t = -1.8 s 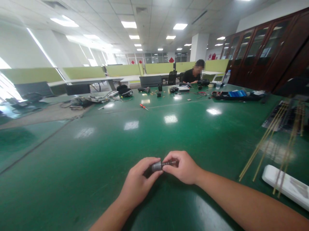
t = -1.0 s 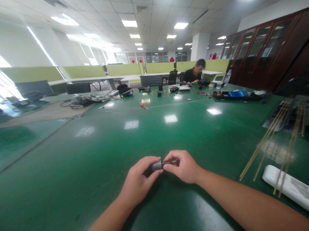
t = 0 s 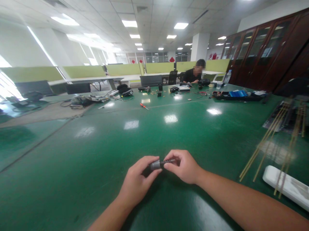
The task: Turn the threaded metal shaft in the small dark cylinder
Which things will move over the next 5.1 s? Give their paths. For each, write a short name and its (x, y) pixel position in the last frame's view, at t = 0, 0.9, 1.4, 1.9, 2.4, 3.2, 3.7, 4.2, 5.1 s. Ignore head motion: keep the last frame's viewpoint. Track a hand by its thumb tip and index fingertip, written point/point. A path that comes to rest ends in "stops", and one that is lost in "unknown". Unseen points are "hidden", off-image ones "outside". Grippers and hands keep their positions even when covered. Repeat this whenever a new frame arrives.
left hand: (158, 169)/(158, 160) (158, 168)/(158, 159) (158, 168)/(158, 160) (158, 167)/(158, 159) (157, 167)/(157, 158) (156, 167)/(155, 157) (155, 167)/(155, 157) stops
right hand: (165, 166)/(165, 165) (165, 165)/(166, 164) (166, 164)/(166, 163) (166, 164)/(167, 163) (167, 162)/(167, 162) (167, 162)/(168, 161) (167, 161)/(168, 160) (168, 160)/(169, 160) (169, 159)/(170, 159)

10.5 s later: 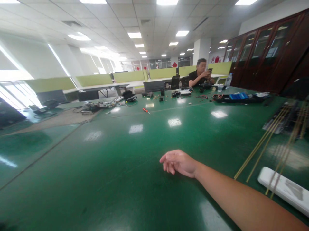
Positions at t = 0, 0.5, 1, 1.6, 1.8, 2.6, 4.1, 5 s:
right hand: (165, 157)/(161, 164) (165, 158)/(162, 164) (167, 159)/(163, 157) (165, 170)/(160, 160) (165, 171)/(160, 162) (163, 167)/(161, 165) (162, 164)/(161, 166) (162, 164)/(162, 166)

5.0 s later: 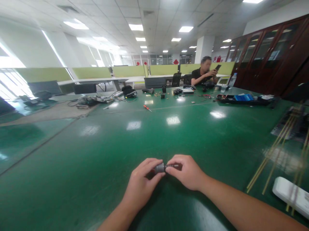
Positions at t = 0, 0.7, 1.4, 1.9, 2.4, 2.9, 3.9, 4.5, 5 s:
left hand: (162, 172)/(164, 163) (161, 172)/(163, 163) (161, 171)/(163, 163) (161, 171)/(162, 162) (160, 171)/(161, 161) (159, 170)/(160, 161) (159, 169)/(159, 160) stops
right hand: (167, 169)/(166, 171) (167, 168)/(167, 170) (168, 168)/(168, 169) (168, 168)/(168, 168) (168, 167)/(168, 167) (168, 167)/(168, 166) (170, 165)/(170, 166) (171, 164)/(171, 164) (172, 164)/(172, 164)

